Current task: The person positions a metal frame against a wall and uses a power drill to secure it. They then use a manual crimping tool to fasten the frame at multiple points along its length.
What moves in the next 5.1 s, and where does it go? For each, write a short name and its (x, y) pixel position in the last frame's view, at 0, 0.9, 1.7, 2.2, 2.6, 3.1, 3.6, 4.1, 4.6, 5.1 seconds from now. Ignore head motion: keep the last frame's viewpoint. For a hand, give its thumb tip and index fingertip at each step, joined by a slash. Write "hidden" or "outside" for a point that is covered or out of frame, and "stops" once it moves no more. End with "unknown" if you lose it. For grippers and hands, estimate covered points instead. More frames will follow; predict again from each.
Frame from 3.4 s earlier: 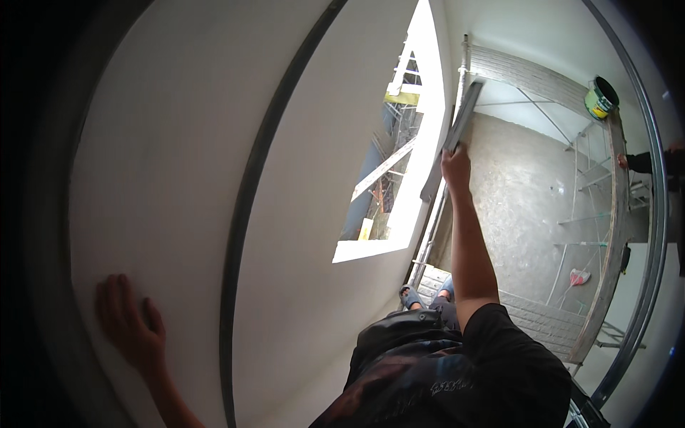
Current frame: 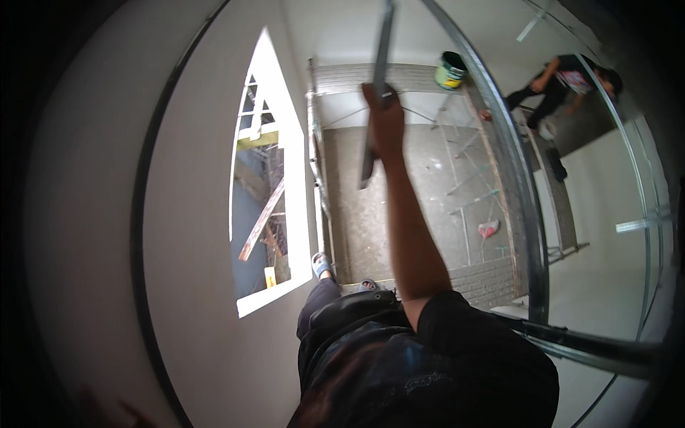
short metal angle strip: (378, 88) (546, 83) (546, 113) (549, 104) (547, 113) (538, 97) (541, 41) (440, 38) (361, 55) (347, 24)
right hand: (364, 87)/(372, 92) (529, 77)/(532, 70) (539, 81)/(545, 100) (544, 89)/(543, 106) (545, 96)/(541, 116) (538, 98)/(531, 112) (532, 17)/(542, 39) (425, 51)/(430, 61) (357, 58)/(357, 65) (344, 25)/(343, 30)

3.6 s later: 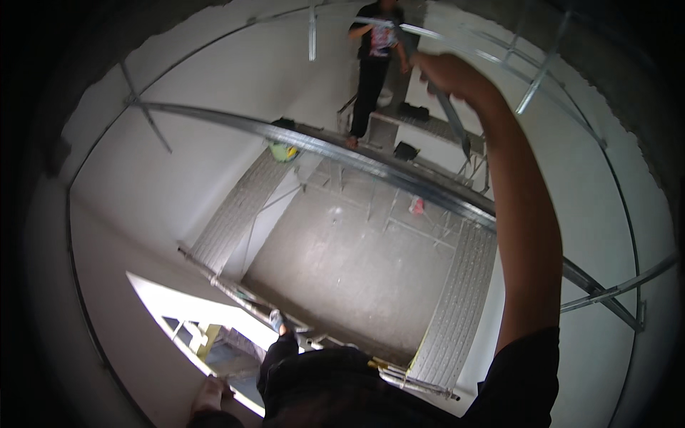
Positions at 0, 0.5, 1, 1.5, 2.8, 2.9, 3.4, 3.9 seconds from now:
short metal angle strip: (433, 86) (354, 191) (245, 245) (190, 216) (164, 139) (166, 138) (182, 135) (240, 106)
left hand: (231, 400)/(221, 392) (225, 374)/(214, 369) (186, 334)/(181, 332) (180, 330)/(181, 329) (164, 146)/(169, 143) (166, 143)/(172, 141) (184, 133)/(187, 134) (173, 183)/(176, 186)
right hand: (413, 63)/(424, 78) (371, 235)/(368, 229) (248, 254)/(256, 260) (191, 223)/(195, 229) (160, 143)/(165, 141) (161, 140)/(167, 136) (168, 156)/(181, 156) (231, 115)/(239, 119)

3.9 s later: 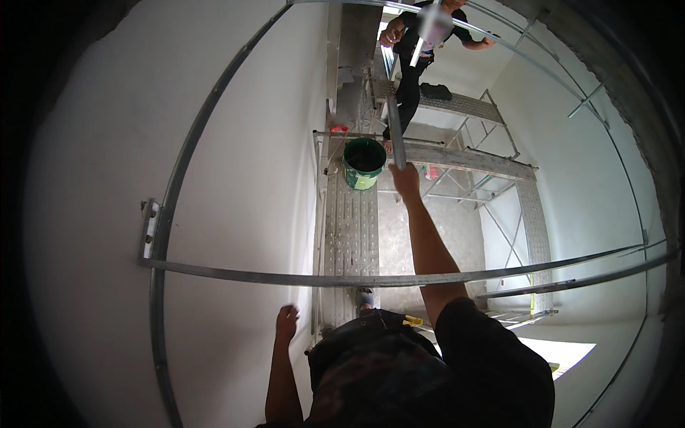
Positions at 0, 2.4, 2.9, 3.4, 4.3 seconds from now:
green plastic bucket: (364, 163) (364, 163) (358, 167) (359, 175) (350, 249)
right hand: (389, 166)/(400, 168) (361, 221)/(367, 210) (363, 176)/(368, 162) (359, 195)/(361, 194) (365, 273)/(366, 269)

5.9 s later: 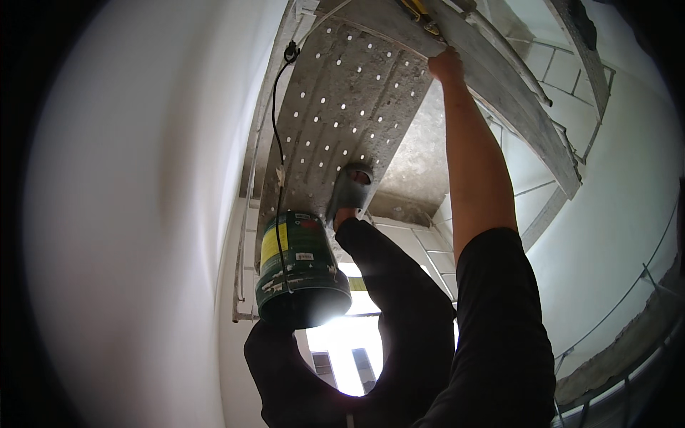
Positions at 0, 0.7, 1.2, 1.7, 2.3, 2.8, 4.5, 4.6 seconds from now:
yellow-handled tin snips: (424, 19) (405, 43) (375, 263) (322, 310) hidden hidden hidden hidden
green corded power drill: hidden hidden hidden hidden hidden (294, 326) outside outside
right hand: (435, 58)/(450, 49) (404, 77)/(404, 80) (413, 275)/(411, 276) (335, 316)/(336, 313) (296, 255)/(301, 245) (309, 341)/(321, 338) outside outside

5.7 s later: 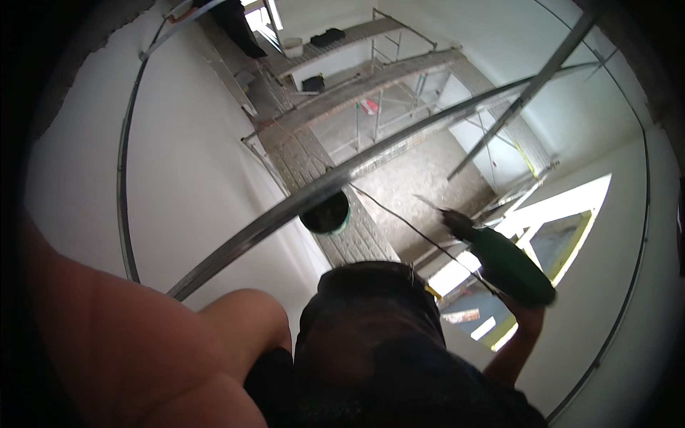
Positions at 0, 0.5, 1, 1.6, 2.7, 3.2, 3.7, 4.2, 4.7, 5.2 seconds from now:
green corded power drill: (503, 262) (636, 312) (628, 293) (507, 271) (526, 213) (516, 199) (513, 192) (502, 198) (511, 205) (512, 200)
left hand: outside (410, 242)/(406, 231) (425, 197)/(420, 194) (540, 207)/(534, 226) (472, 105)/(434, 113) (482, 102)/(440, 114) (465, 104)/(427, 105) (466, 107)/(442, 96) (478, 109)/(446, 116) (479, 102)/(444, 119)
right hand: (502, 295)/(510, 275) (600, 343)/(605, 328) (597, 325)/(604, 319) (477, 311)/(510, 301) (534, 260)/(553, 210) (528, 242)/(548, 192) (525, 235)/(545, 187) (517, 245)/(536, 193) (522, 251)/(544, 202) (523, 246)/(545, 196)

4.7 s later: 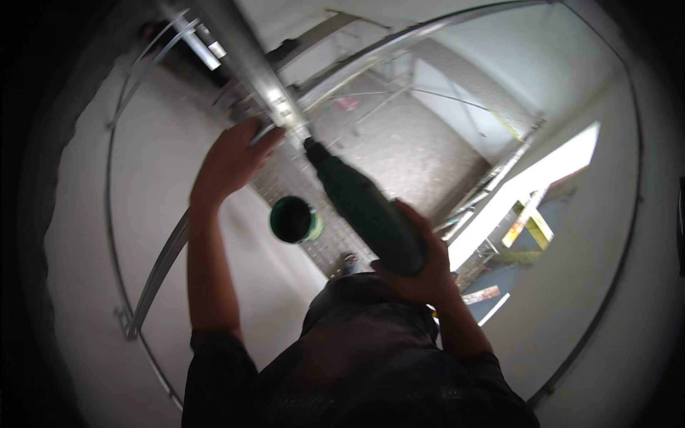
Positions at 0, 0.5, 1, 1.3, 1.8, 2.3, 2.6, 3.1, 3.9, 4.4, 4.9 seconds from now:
green corded power drill: (366, 211) (360, 206) (353, 204) (352, 203) (349, 204) (350, 204) (352, 202) (342, 191) (382, 212) (407, 217) hidden
left hand: (284, 127)/(266, 146) (280, 121)/(264, 150) (279, 112)/(264, 142) (278, 113)/(268, 129) (280, 112)/(265, 142) (279, 113)/(267, 131) (280, 114)/(268, 126) (285, 116)/(272, 140) (281, 116)/(264, 144) (287, 215)/(288, 200) (277, 296)/(306, 324)
right hand: (374, 265)/(399, 200) (372, 259)/(396, 192) (365, 255)/(386, 189) (363, 254)/(385, 188) (362, 252)/(379, 190) (365, 251)/(377, 188) (369, 249)/(377, 187) (365, 239)/(366, 178) (391, 267)/(418, 201) (407, 237)/(420, 214) (354, 296)/(360, 300)

